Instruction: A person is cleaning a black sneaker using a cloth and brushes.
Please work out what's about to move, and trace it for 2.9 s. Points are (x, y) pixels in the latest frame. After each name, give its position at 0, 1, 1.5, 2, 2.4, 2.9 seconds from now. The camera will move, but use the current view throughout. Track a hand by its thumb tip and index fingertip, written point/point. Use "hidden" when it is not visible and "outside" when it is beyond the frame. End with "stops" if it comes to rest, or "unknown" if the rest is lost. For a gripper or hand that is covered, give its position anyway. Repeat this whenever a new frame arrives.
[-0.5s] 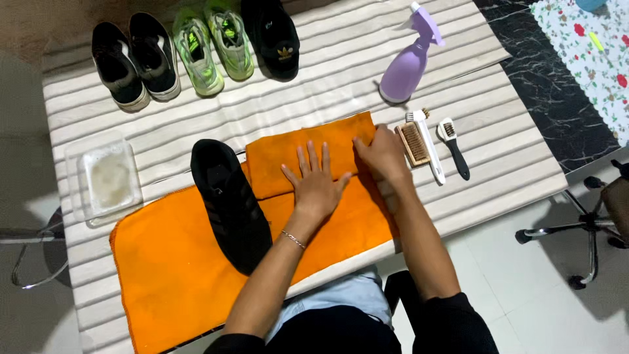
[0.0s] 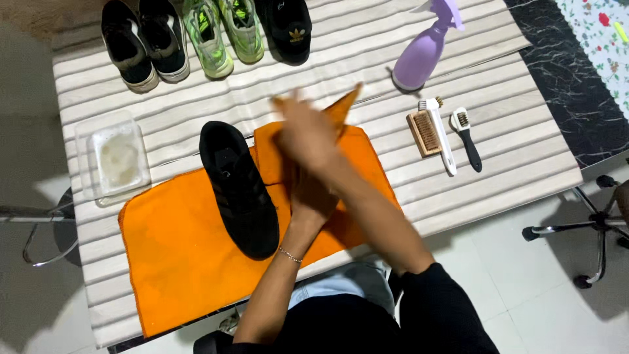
small folded orange cloth: (300, 138) (290, 146) (364, 66) (358, 105) stops
black suede sneaker: (239, 189) (239, 189) (239, 189) (242, 191) (263, 169) (285, 183)
left hand: (346, 186)/(324, 155) (326, 239)/(330, 218) (206, 187)/(210, 173) (264, 179)/(234, 159) (247, 185)/(270, 176) (265, 211)/(266, 190)
right hand: (273, 138)/(275, 112) (298, 177)/(273, 155) (374, 92)/(361, 70) (273, 134)/(260, 112) (291, 190)/(276, 149) (303, 202)/(306, 159)

